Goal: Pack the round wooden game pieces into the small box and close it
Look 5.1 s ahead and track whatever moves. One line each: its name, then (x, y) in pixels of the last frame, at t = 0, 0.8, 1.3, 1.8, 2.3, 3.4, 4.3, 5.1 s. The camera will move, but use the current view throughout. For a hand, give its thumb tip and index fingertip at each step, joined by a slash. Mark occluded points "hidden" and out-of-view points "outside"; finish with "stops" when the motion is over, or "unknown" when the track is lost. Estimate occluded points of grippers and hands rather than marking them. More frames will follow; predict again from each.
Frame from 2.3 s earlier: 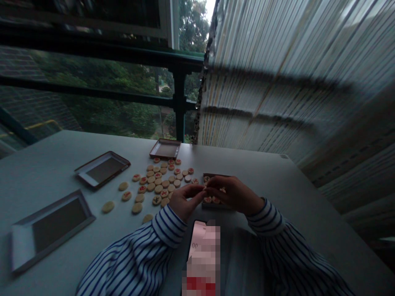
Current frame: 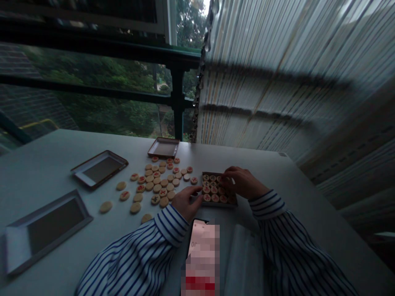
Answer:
left hand: (203, 197)/(203, 189) (203, 197)/(204, 189) (203, 197)/(203, 190) (202, 197)/(203, 191) (203, 197)/(204, 191) (203, 196)/(203, 190) (193, 184)/(194, 180) (136, 173)/(139, 170)
right hand: (222, 182)/(221, 179) (222, 184)/(220, 183) (224, 183)/(220, 183) (223, 184)/(221, 184) (224, 184)/(222, 185) (223, 181)/(221, 178) (226, 170)/(221, 167) (166, 176)/(162, 174)

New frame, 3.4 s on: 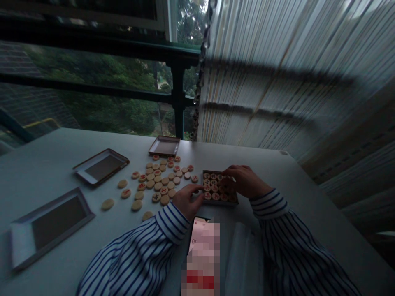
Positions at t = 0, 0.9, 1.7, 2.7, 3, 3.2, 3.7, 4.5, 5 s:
round wooden game piece: (141, 187) (141, 187) (141, 187) (141, 187) (142, 187) (143, 185) (142, 182) (145, 178) (155, 180)
left hand: (203, 195)/(204, 189) (193, 182)/(195, 178) (137, 171)/(139, 168) (145, 187)/(145, 179) (145, 187)/(144, 179) (145, 186)/(145, 179) (144, 184)/(145, 178) (149, 180)/(148, 173) (159, 182)/(158, 175)
right hand: (224, 180)/(222, 176) (227, 169)/(222, 165) (167, 174)/(163, 172) (159, 187)/(156, 183) (160, 189)/(157, 185) (160, 189)/(158, 185) (160, 189)/(158, 186) (164, 180)/(160, 176) (189, 162)/(185, 157)

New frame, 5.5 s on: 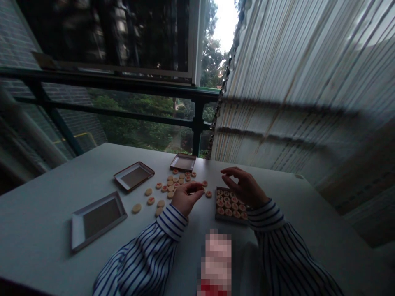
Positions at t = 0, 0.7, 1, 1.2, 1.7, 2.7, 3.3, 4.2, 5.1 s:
round wooden game piece: (202, 189) (220, 193) (220, 192) (220, 193) (218, 191) (220, 191) (227, 192) stops
left hand: (205, 191)/(203, 187) (222, 197)/(220, 193) (222, 197)/(221, 192) (223, 196)/(221, 192) (222, 195)/(220, 193) (219, 194)/(220, 192) (216, 198)/(218, 195) stops
right hand: (225, 177)/(221, 173) (227, 186)/(224, 186) (225, 191)/(222, 191) (224, 192)/(221, 191) (223, 195)/(219, 192) (223, 197)/(221, 194) (229, 196)/(227, 194) (226, 197)/(227, 197) (230, 197)/(226, 196)

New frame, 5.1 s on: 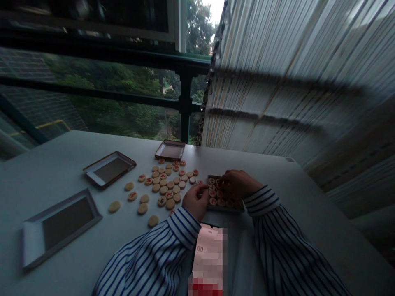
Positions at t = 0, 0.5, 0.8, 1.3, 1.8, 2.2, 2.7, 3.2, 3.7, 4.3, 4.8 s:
left hand: (208, 191)/(210, 187) (208, 192)/(210, 188) (208, 191)/(211, 188) (208, 191)/(211, 188) (199, 181)/(200, 177) (179, 165)/(178, 162) (169, 183)/(169, 180) (168, 195)/(171, 189) stops
right hand: (222, 185)/(219, 184) (223, 187)/(219, 186) (224, 187)/(220, 187) (224, 187)/(220, 186) (227, 167)/(221, 164) (221, 170)/(214, 167) (212, 177)/(205, 173) (203, 187)/(197, 183) (203, 190)/(195, 184) stops

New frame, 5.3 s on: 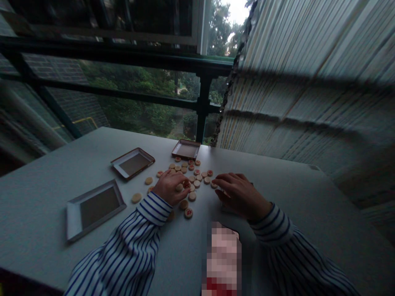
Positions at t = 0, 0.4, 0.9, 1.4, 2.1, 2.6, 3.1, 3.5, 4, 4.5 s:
round wooden game piece: (186, 184) (191, 184) (205, 180) (222, 179) (226, 177) (226, 178) (227, 180) stops
left hand: (188, 188)/(189, 183) (193, 188)/(193, 180) (205, 184)/(206, 175) (225, 182)/(223, 173) (228, 178)/(225, 176) (228, 178)/(225, 177) (225, 179)/(224, 178) (222, 184)/(223, 180) (221, 191)/(227, 184) (222, 192)/(227, 184)
right hand: (219, 191)/(211, 184) (227, 186)/(220, 177) (237, 181)/(231, 171) (241, 179)/(235, 169) (233, 182)/(228, 178) (228, 183)/(225, 180) (227, 185)/(226, 181) (230, 182)/(228, 180) (232, 182)/(230, 180) (231, 183)/(231, 183)

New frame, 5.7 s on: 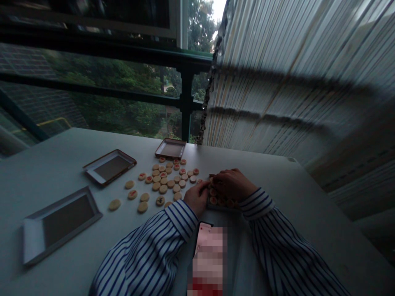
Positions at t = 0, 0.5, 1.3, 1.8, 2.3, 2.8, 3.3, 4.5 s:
left hand: (207, 189)/(212, 183) (206, 190)/(212, 183) (207, 190)/(212, 184) (208, 190)/(213, 185) (209, 191)/(214, 185) (209, 191)/(212, 185) (209, 191)/(213, 184) (201, 182)/(201, 182)
right hand: (215, 184)/(216, 185) (215, 183)/(217, 186) (217, 184)/(216, 186) (216, 184)/(215, 186) (217, 184)/(216, 187) (224, 185)/(218, 183) (223, 185)/(219, 184) (223, 172)/(219, 170)

